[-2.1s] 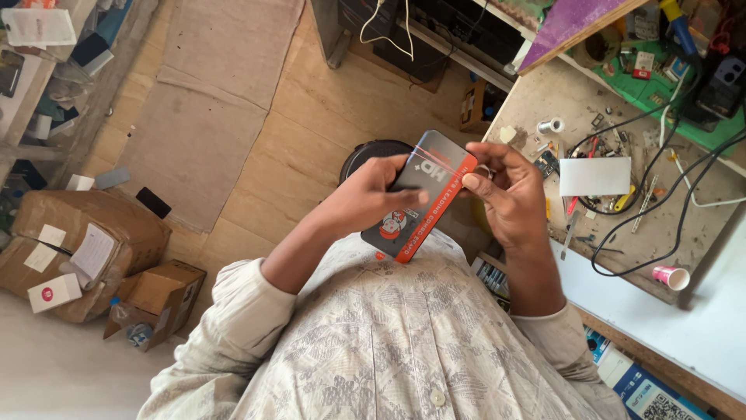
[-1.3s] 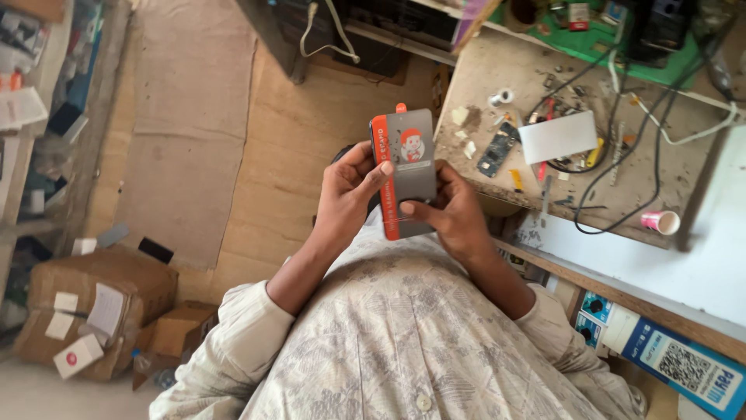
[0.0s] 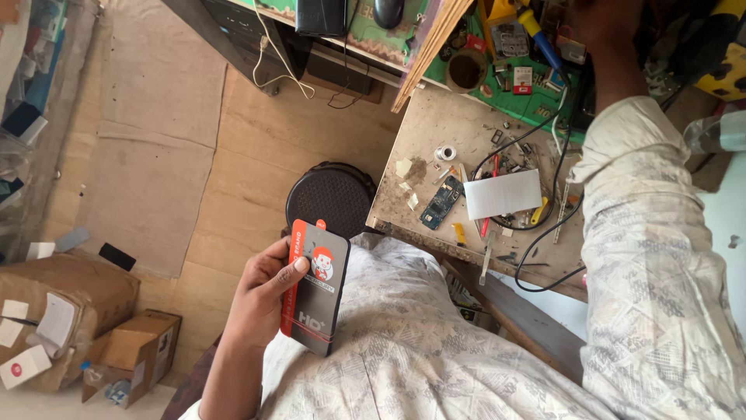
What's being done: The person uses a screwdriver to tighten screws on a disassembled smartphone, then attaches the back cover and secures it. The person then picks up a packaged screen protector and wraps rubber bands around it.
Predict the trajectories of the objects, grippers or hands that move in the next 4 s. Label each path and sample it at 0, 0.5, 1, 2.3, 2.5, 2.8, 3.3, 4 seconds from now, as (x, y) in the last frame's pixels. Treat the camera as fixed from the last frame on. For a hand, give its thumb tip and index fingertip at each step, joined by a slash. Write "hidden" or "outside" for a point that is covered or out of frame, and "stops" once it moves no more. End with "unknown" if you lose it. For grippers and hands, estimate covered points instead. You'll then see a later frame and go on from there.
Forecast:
smartphone with red and grey screen film: (314, 286) (327, 285) (341, 280) (232, 296) (254, 271) (278, 271) (332, 248) (311, 280)
pink rubber band: hidden hidden hidden (267, 227) (276, 253) (330, 246) (383, 231) (337, 252)
left hand: (303, 261)/(317, 249) (322, 252)/(337, 242) (336, 256)/(349, 244) (241, 272)/(274, 260) (249, 230)/(283, 226) (265, 226)/(298, 210) (316, 269)/(316, 238) (319, 264)/(311, 255)

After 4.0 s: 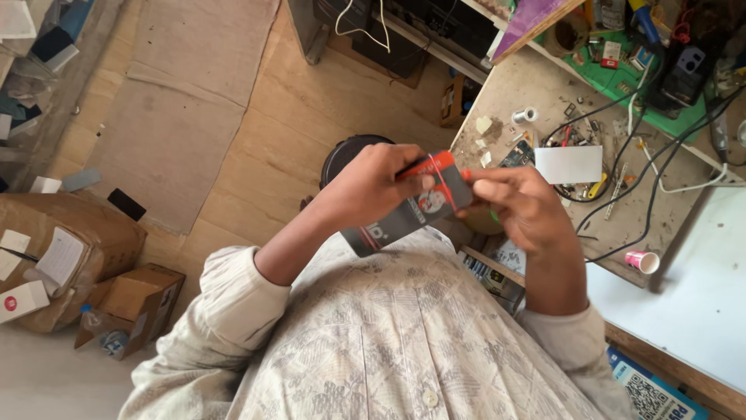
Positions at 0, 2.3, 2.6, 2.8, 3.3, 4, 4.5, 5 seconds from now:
smartphone with red and grey screen film: (410, 204) (430, 205) (451, 203) (460, 197) (403, 181) (433, 168) (432, 132) (505, 188)
pink rubber band: (442, 178) (440, 173) (466, 174) (479, 170) (417, 138) (458, 127) (439, 76) (528, 186)
yellow rubber band: hidden hidden hidden (484, 135) (471, 148) (447, 170) (475, 165) (537, 177)
left hand: (433, 182)/(418, 177) (427, 205)/(430, 194) (443, 206)/(447, 192) (453, 207)/(451, 191) (396, 186)/(407, 177) (423, 178)/(413, 171) (422, 137)/(422, 132) (463, 196)/(473, 183)

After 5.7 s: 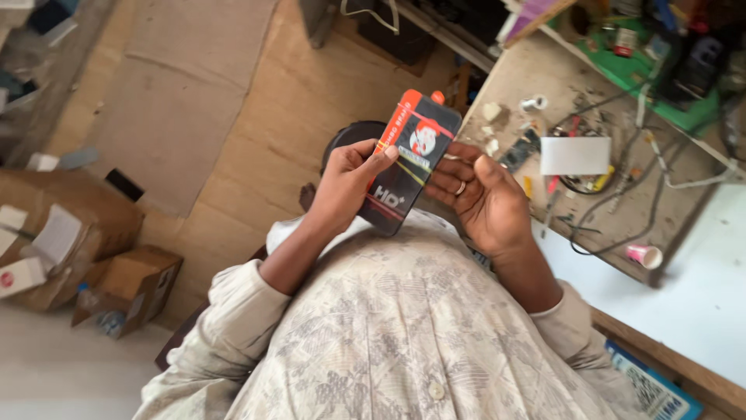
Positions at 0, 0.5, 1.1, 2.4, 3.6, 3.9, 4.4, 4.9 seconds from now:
smartphone with red and grey screen film: (409, 162) (415, 148) (437, 135) (440, 120) (425, 127) (427, 125) (422, 119) (422, 120)
pink rubber band: (428, 121) (430, 92) (445, 80) (445, 71) (423, 73) (425, 72) (420, 64) (420, 67)
yellow rubber band: (408, 165) (416, 149) (435, 143) (436, 135) (424, 137) stops
left hand: (395, 151)/(407, 157) (396, 135)/(413, 134) (395, 119)/(424, 119) (382, 112)/(422, 119) (377, 132)/(410, 127) (381, 135)/(413, 126) (376, 134)/(410, 115) (371, 133)/(408, 116)
right hand: (483, 159)/(449, 151) (446, 161)/(448, 154) (456, 165)/(476, 154) (471, 155)/(484, 137) (486, 132)/(518, 66) (465, 155)/(446, 111) (427, 183)/(444, 109) (424, 187)/(442, 113)

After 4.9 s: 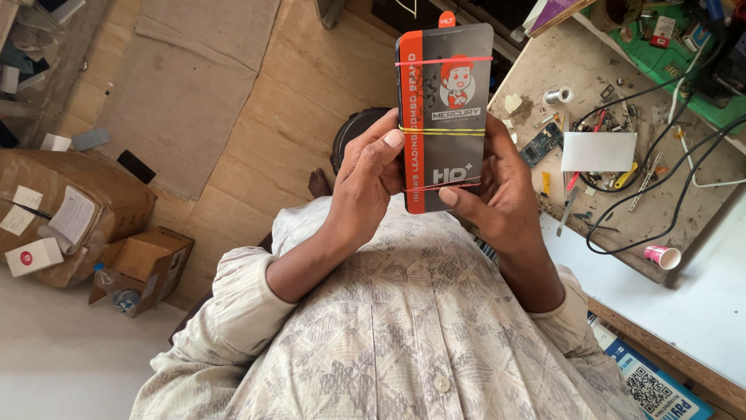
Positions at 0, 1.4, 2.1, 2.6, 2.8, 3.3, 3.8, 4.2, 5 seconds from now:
smartphone with red and grey screen film: (444, 118) (440, 120) (441, 123) (440, 122) (441, 123) (444, 129) (455, 133) (448, 131) (443, 135)
pink rubber band: (444, 61) (441, 62) (442, 65) (440, 64) (441, 65) (444, 71) (457, 77) (449, 74) (443, 77)
yellow rubber band: (443, 132) (439, 133) (440, 135) (440, 135) (441, 136) (442, 141) (451, 147) (447, 144) (442, 148)
right hand: (443, 188)/(464, 109) (484, 172)/(466, 124) (451, 193)/(458, 124) (482, 171)/(464, 124) (481, 176)/(464, 126) (482, 181)/(466, 127) (485, 188)/(468, 133) (459, 197)/(467, 129) (449, 227)/(466, 133)

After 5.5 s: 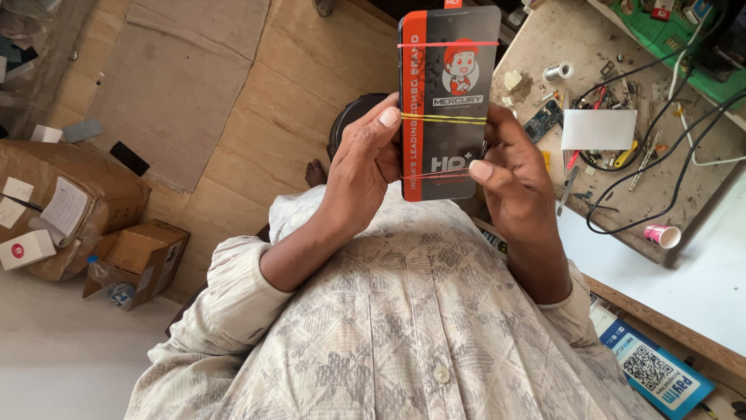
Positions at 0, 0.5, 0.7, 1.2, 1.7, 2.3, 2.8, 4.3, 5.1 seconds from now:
smartphone with red and grey screen film: (446, 104) (454, 108) (457, 108) (458, 107) (458, 99) (462, 93) (466, 97) (465, 97) (460, 91)
pink rubber band: (448, 44) (457, 48) (459, 48) (462, 46) (461, 40) (464, 33) (470, 34) (469, 35) (463, 30)
yellow rubber band: (444, 118) (451, 121) (453, 121) (454, 119) (454, 112) (459, 110) (462, 116) (461, 115) (456, 109)
left hand: (384, 108)/(432, 93) (395, 108)/(436, 96) (397, 109)/(436, 97) (399, 104)/(440, 99) (397, 96)/(444, 86) (393, 99)/(447, 88) (388, 105)/(448, 89) (388, 102)/(446, 90) (384, 96)/(442, 83)
right hand: (471, 170)/(465, 105) (468, 148)/(464, 119) (470, 143)/(464, 117) (496, 129)/(474, 104) (514, 132)/(482, 96) (478, 181)/(483, 95) (514, 170)/(492, 95) (521, 147)/(495, 101) (513, 145)/(494, 93)

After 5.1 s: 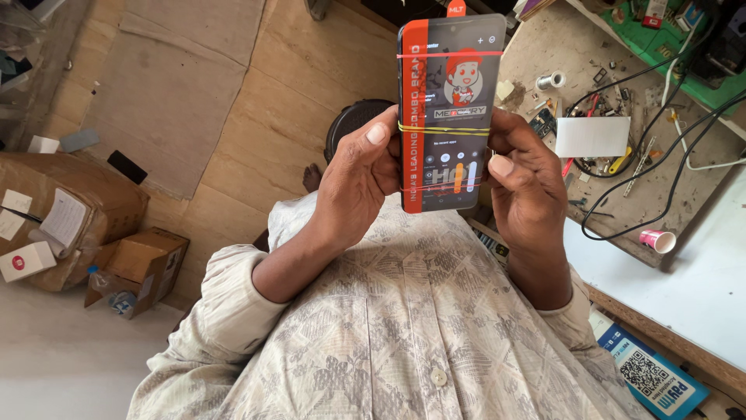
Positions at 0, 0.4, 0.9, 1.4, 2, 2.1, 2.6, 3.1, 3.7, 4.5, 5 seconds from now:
smartphone with red and grey screen film: (449, 113) (450, 113) (452, 119) (452, 125) (446, 120) (444, 119) (438, 119) (437, 115) (443, 108) (415, 89) (416, 97)
pink rubber band: (450, 54) (451, 54) (455, 61) (454, 66) (447, 61) (444, 59) (438, 58) (436, 54) (443, 51) (410, 27) (411, 34)
yellow rubber band: (445, 131) (445, 129) (447, 133) (448, 138) (442, 134) (440, 133) (437, 132) (436, 128) (441, 124) (419, 105) (417, 109)
left hand: (371, 125)/(431, 105) (372, 122)/(432, 106) (379, 127)/(433, 116) (379, 131)/(435, 120) (372, 127)/(430, 112) (370, 126)/(427, 110) (369, 128)/(422, 110) (367, 124)/(419, 107) (375, 115)/(421, 107) (360, 93)/(394, 96) (358, 105)/(398, 95)
right hand: (503, 165)/(483, 112) (495, 160)/(477, 110) (477, 156)/(467, 114) (494, 152)/(476, 112) (482, 179)/(472, 116) (468, 193)/(471, 114) (448, 200)/(472, 109) (474, 180)/(488, 96) (484, 169)/(493, 97) (461, 151)/(473, 93) (462, 154)/(472, 90)

